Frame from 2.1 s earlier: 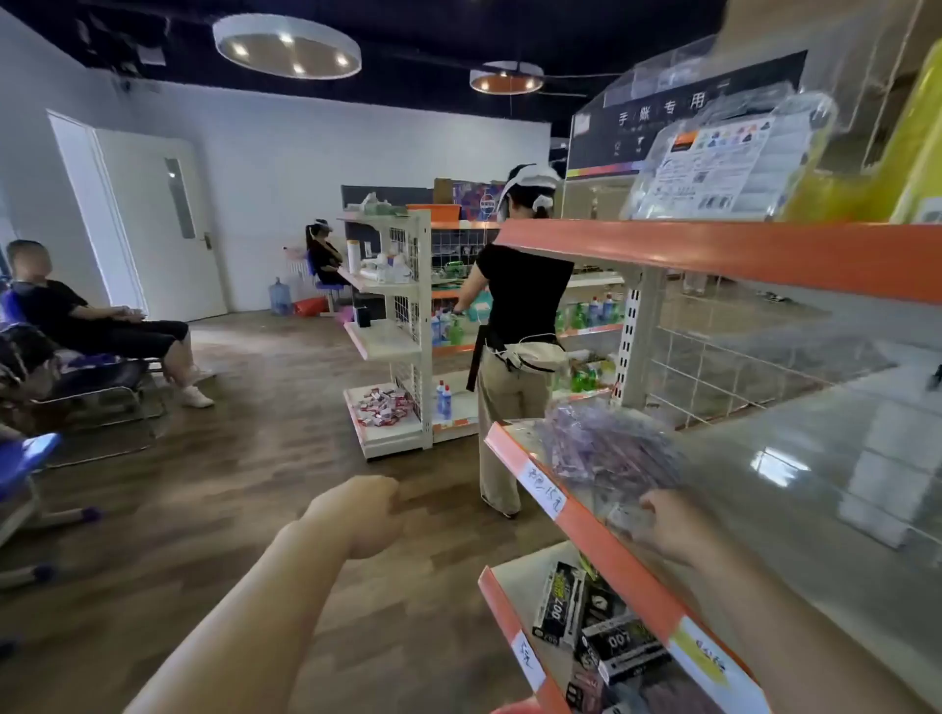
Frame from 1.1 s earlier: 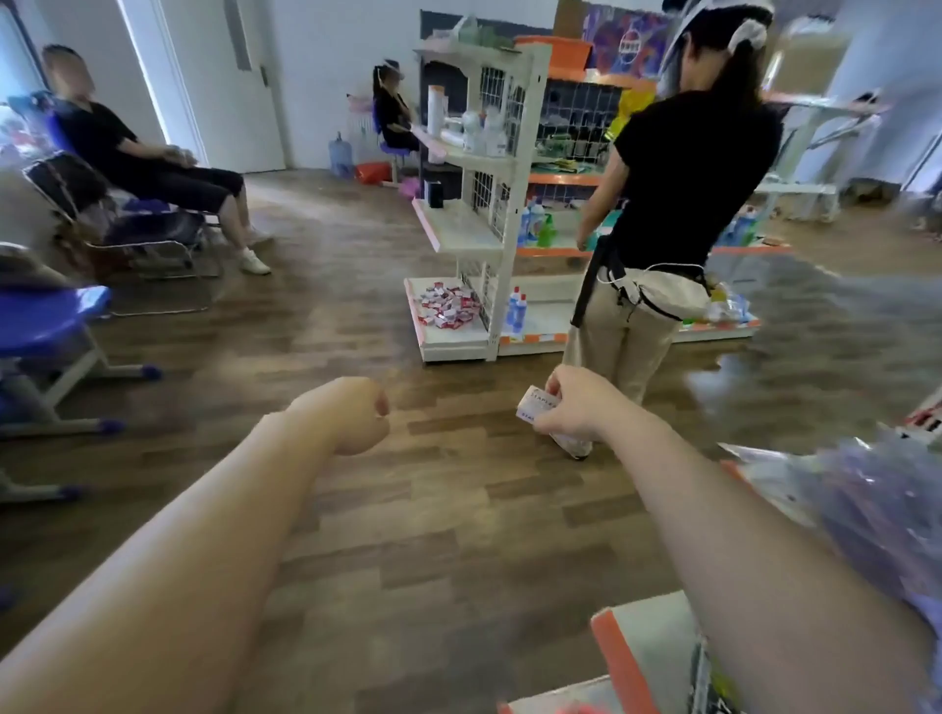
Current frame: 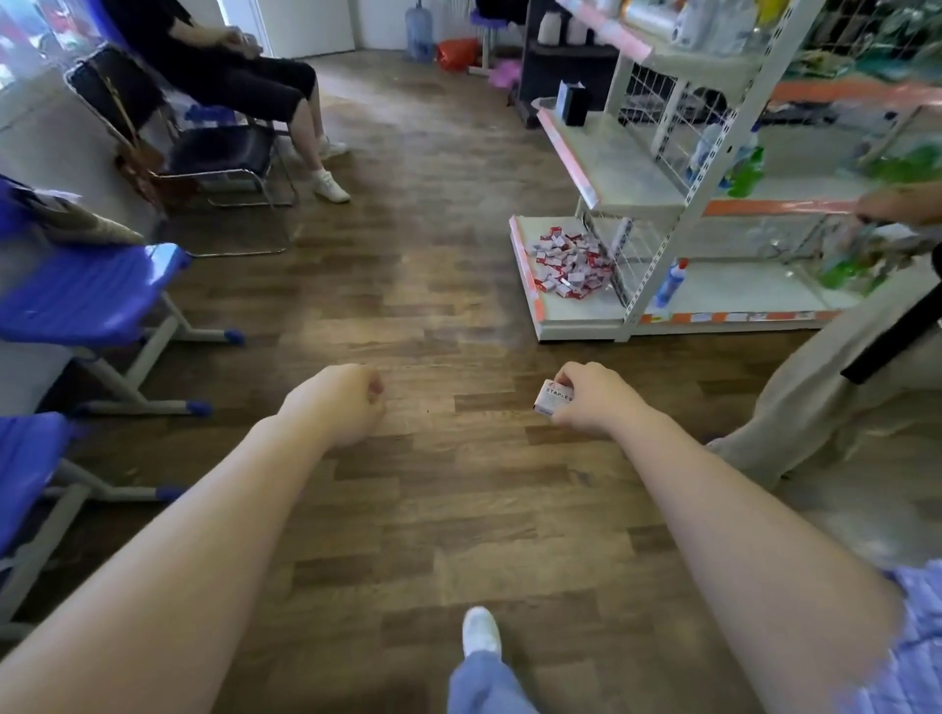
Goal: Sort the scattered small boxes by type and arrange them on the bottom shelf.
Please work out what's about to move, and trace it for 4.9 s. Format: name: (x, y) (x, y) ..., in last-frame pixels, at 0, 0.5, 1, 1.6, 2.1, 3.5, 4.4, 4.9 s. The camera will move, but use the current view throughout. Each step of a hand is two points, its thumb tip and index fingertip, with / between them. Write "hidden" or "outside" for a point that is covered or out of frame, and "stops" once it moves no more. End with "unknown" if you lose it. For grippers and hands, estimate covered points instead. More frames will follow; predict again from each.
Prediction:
slim white staples box: (553, 397) (530, 258) (497, 194) (502, 148) (521, 128) (563, 242) (565, 252) (550, 274)
left hand: (383, 395)/(385, 386) (406, 248)/(406, 246) (396, 172)/(397, 175) (423, 123)/(423, 128) (454, 104)/(455, 110) (533, 215)/(538, 218) (536, 235)/(539, 237) (534, 252)/(538, 256)
right hand: (549, 418)/(552, 384) (527, 267)/(530, 253) (494, 198)/(502, 192) (498, 153)/(505, 148) (522, 128)/(525, 127) (554, 245)/(558, 247) (560, 255)/(564, 255) (551, 272)/(552, 273)

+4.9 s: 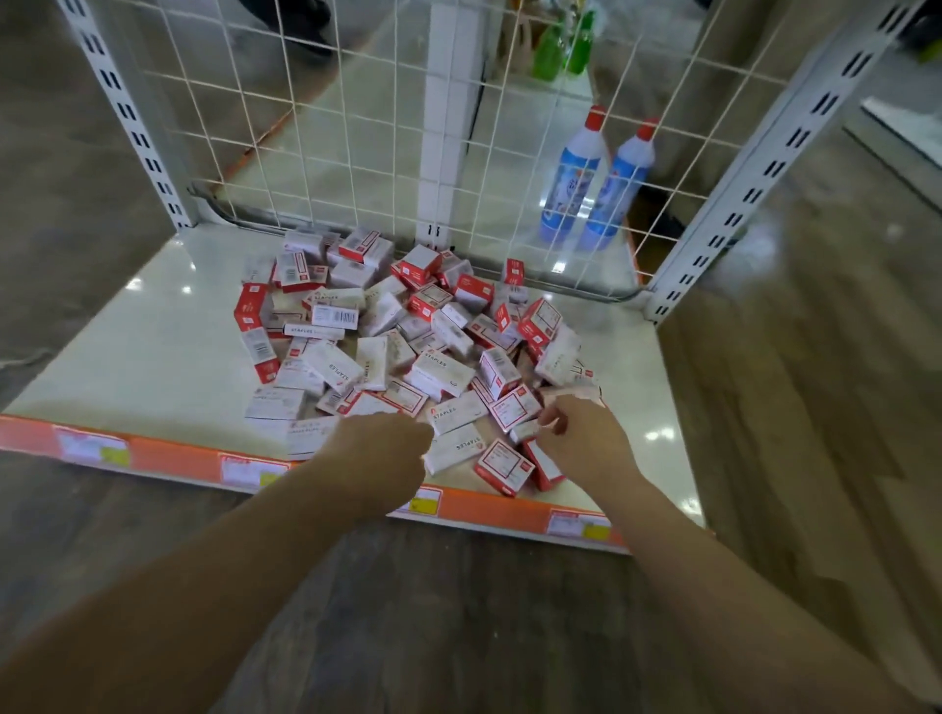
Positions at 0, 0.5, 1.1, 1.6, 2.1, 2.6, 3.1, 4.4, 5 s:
red and white small box: (503, 467) (503, 466) (504, 455) (456, 404) (433, 399) (424, 395) (358, 371) (135, 383) (110, 394)
left hand: (424, 445)/(431, 433) (440, 481)/(446, 457) (409, 447)/(415, 432) (425, 403)/(420, 386) (414, 396)/(416, 388) (402, 402)/(400, 387) (284, 395)/(283, 384) (78, 357)/(102, 343) (65, 364)/(86, 346)
right hand: (541, 424)/(537, 422) (499, 472)/(518, 450) (499, 465)/(517, 430) (457, 426)/(469, 383) (441, 419)/(445, 368) (437, 415)/(437, 366) (366, 398)/(377, 356) (148, 398)/(178, 372) (137, 397)/(156, 382)

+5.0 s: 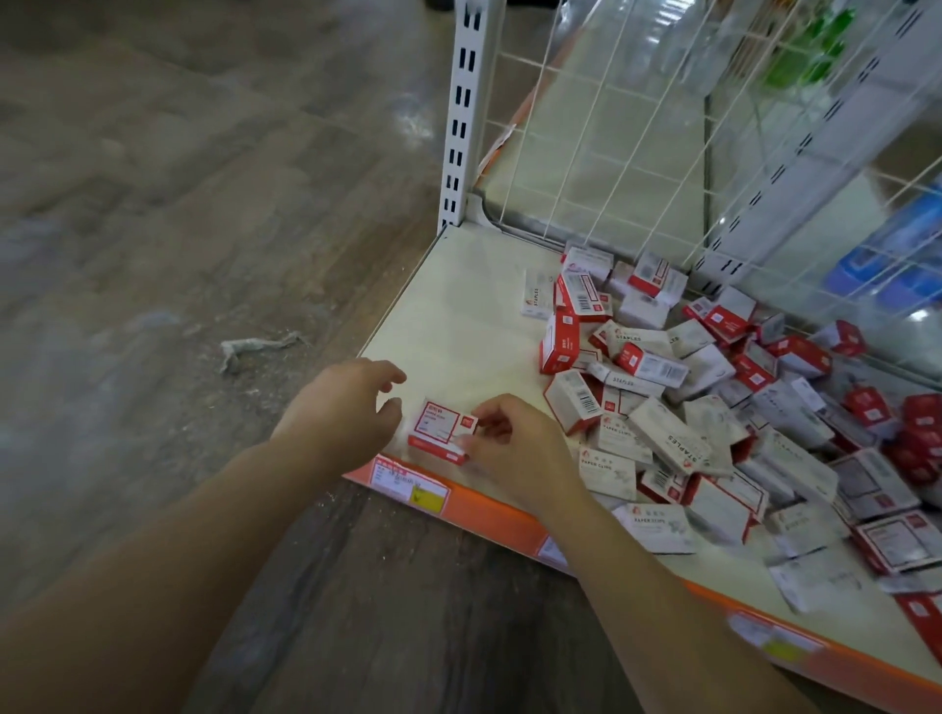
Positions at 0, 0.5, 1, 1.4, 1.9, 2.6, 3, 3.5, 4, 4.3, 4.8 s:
red and white small box: (443, 431) (417, 431) (413, 434) stops
white paper clips box: (655, 527) (655, 527) (655, 527) (655, 527) (655, 527) (658, 532) (699, 508) (668, 478) (648, 490) (635, 494) (603, 521)
left hand: (398, 386)/(405, 363) (400, 393)/(413, 363) (398, 401)/(407, 380) (458, 408)/(466, 393) (590, 461)/(589, 443) (592, 479)/(591, 460) (610, 470)/(606, 444) (635, 465)/(636, 416) (619, 484)/(621, 444) (612, 476)/(610, 439) (563, 472)/(570, 447)
right hand: (455, 434)/(467, 416) (428, 425)/(431, 399) (434, 425)/(438, 405) (533, 441)/(525, 417) (676, 512)/(670, 480) (670, 546)/(662, 486) (690, 531)/(720, 498) (662, 508)/(712, 468) (657, 516)/(682, 473) (645, 526)/(669, 474) (619, 550)/(622, 497)

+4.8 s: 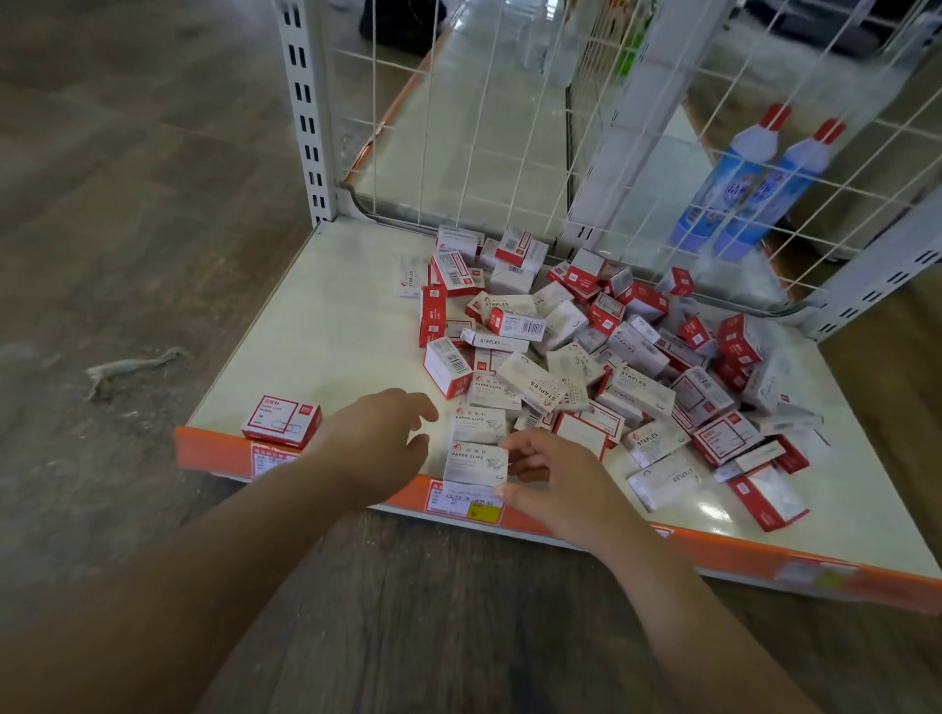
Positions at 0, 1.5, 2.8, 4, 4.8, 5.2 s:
white paper clips box: (475, 465) (455, 454) (457, 459) stops
white paper clips box: (478, 424) (478, 424) (453, 403) (490, 392) (497, 426) (523, 454)
left hand: (431, 427)/(440, 405) (442, 441)/(446, 420) (417, 412)/(424, 397) (456, 377)/(454, 357) (481, 424)/(467, 400) (471, 443)/(479, 409)
right hand: (489, 486)/(490, 441) (484, 445)/(475, 423) (460, 420)/(464, 384) (494, 409)/(508, 370) (509, 449)/(512, 399) (534, 470)/(536, 421)

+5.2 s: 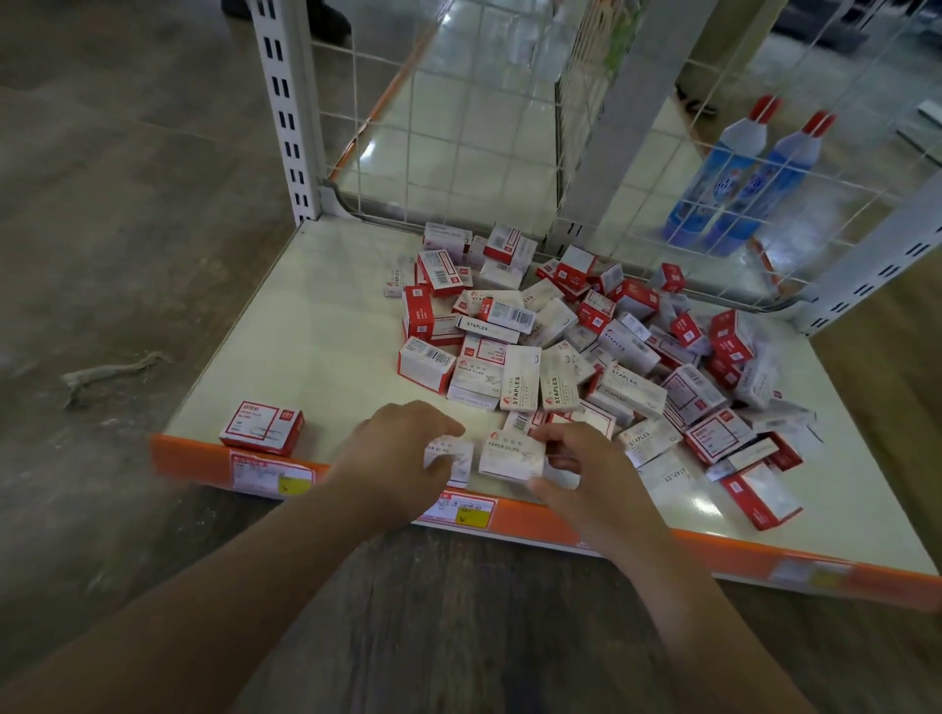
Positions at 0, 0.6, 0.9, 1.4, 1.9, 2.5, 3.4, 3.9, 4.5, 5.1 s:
white paper clips box: (512, 456) (499, 469) (499, 470) (488, 469) stops
red and white small box: (425, 365) (425, 365) (425, 365) (426, 363) (421, 363) (408, 396) (428, 389) (430, 382) (401, 399) (410, 390)
left hand: (458, 446)/(466, 411) (459, 465)/(468, 422) (448, 442)/(454, 409) (377, 390)/(379, 368) (374, 374)/(370, 365) (378, 390)/(384, 396) (395, 387)/(380, 364) (397, 389)/(403, 373) (357, 366)/(370, 360) (387, 390)/(386, 368)
right hand: (523, 473)/(525, 422) (503, 472)/(499, 435) (502, 438)/(498, 416) (447, 366)/(455, 340) (436, 366)/(437, 342) (431, 416)/(425, 378) (442, 384)/(439, 343) (439, 376)/(434, 346) (424, 414)/(429, 368) (423, 412)/(437, 362)

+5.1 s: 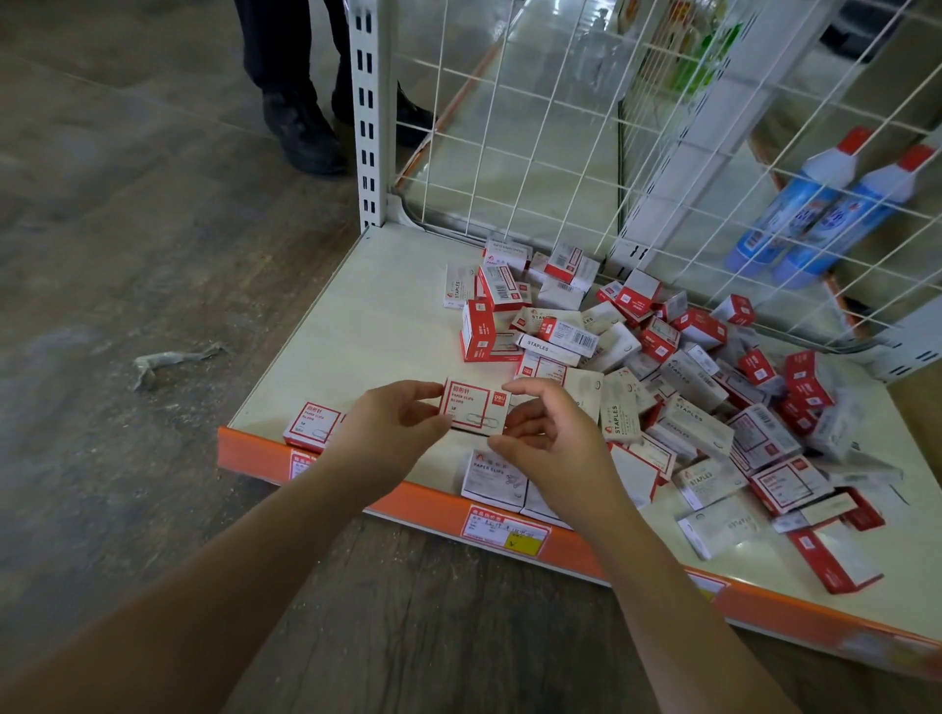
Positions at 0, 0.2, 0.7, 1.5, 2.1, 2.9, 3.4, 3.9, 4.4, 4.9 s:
red and white small box: (474, 408) (473, 408) (436, 411) (389, 431) (382, 446) stops
slim white staples box: (583, 392) (583, 392) (583, 392) (583, 392) (583, 392) (583, 392) (583, 392) (583, 392) (579, 403) (580, 411)
left hand: (451, 406)/(449, 382) (447, 408)/(449, 379) (347, 405)/(364, 384) (335, 413)/(358, 395) (350, 422)/(368, 394) (496, 451)/(505, 419) (515, 468)/(517, 442) (513, 432)/(518, 404) (512, 417)/(517, 395) (506, 427)/(512, 404)
right hand: (486, 431)/(505, 382) (480, 433)/(504, 386) (441, 432)/(457, 392) (400, 422)/(395, 390) (387, 436)/(384, 404) (542, 444)/(529, 444) (540, 455)/(529, 457) (590, 422)/(589, 381) (584, 381)/(586, 357) (590, 390)/(586, 367)

